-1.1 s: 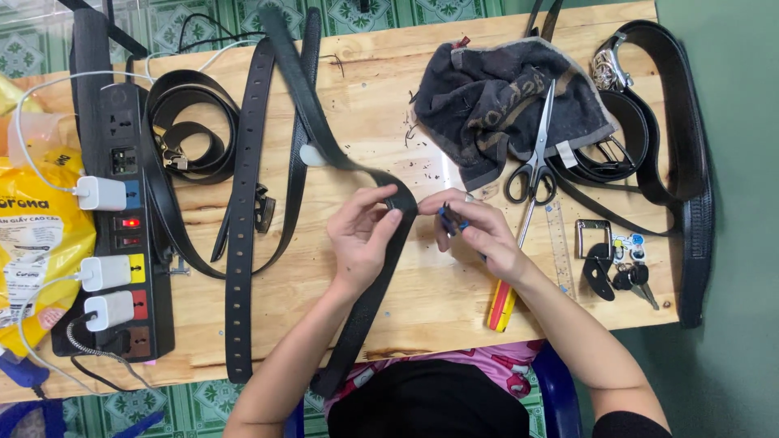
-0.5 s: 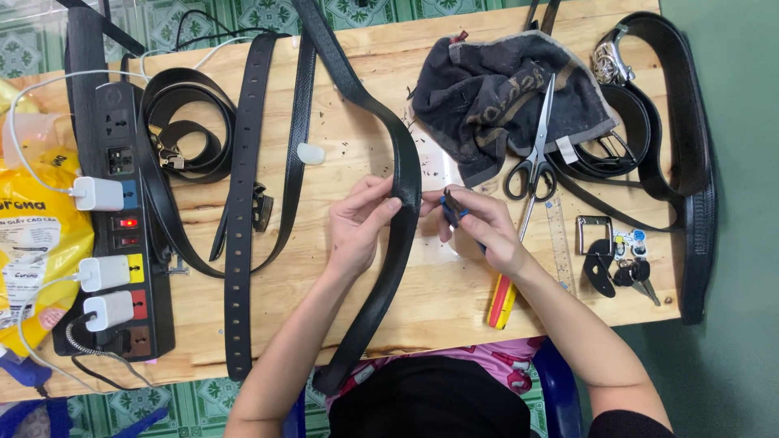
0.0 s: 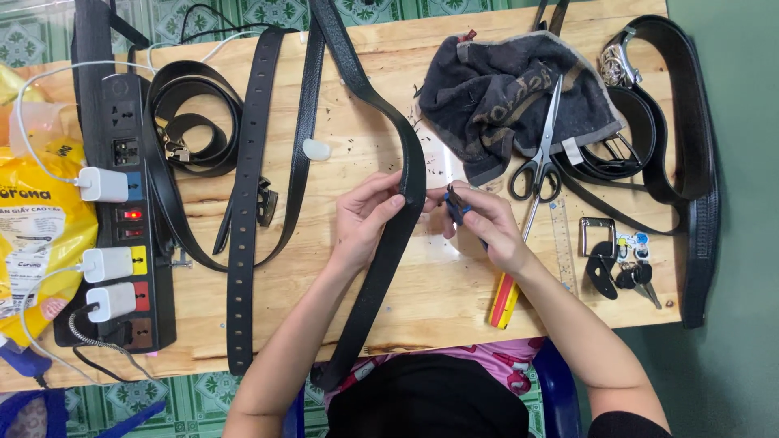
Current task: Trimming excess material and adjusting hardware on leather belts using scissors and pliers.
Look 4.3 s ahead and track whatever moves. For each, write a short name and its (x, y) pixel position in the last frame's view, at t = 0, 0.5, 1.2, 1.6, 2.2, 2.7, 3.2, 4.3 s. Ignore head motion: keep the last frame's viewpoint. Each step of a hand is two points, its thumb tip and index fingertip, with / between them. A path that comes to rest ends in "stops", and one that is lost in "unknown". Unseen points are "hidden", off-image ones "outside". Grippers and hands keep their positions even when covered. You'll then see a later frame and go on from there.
long black leather belt: (414, 187) (412, 188) (414, 182) (419, 191) (429, 190) (428, 191) (422, 185) (430, 196)
blue-handled cutting pliers: (456, 207) (455, 211) (481, 187) (451, 218) (469, 201) (467, 195) (459, 190) (477, 233)
left hand: (398, 194)/(400, 170) (393, 193)/(400, 170) (411, 210)/(401, 164) (430, 208)/(405, 177) (437, 237)/(424, 203) (432, 230)/(415, 181) (434, 224)/(420, 175) (431, 231)/(427, 189)
right hand: (467, 213)/(429, 197) (459, 221)/(431, 200) (480, 188)/(461, 167) (443, 233)/(431, 183) (469, 212)/(439, 171) (474, 196)/(440, 169) (453, 199)/(432, 171) (461, 233)/(470, 210)

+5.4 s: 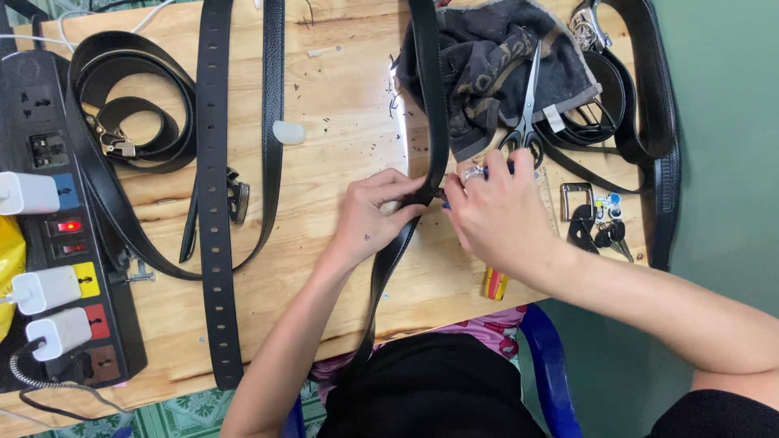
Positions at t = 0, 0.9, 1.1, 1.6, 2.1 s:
blue-handled cutting pliers: (448, 201) (484, 191) (470, 203) (449, 197) (456, 188)

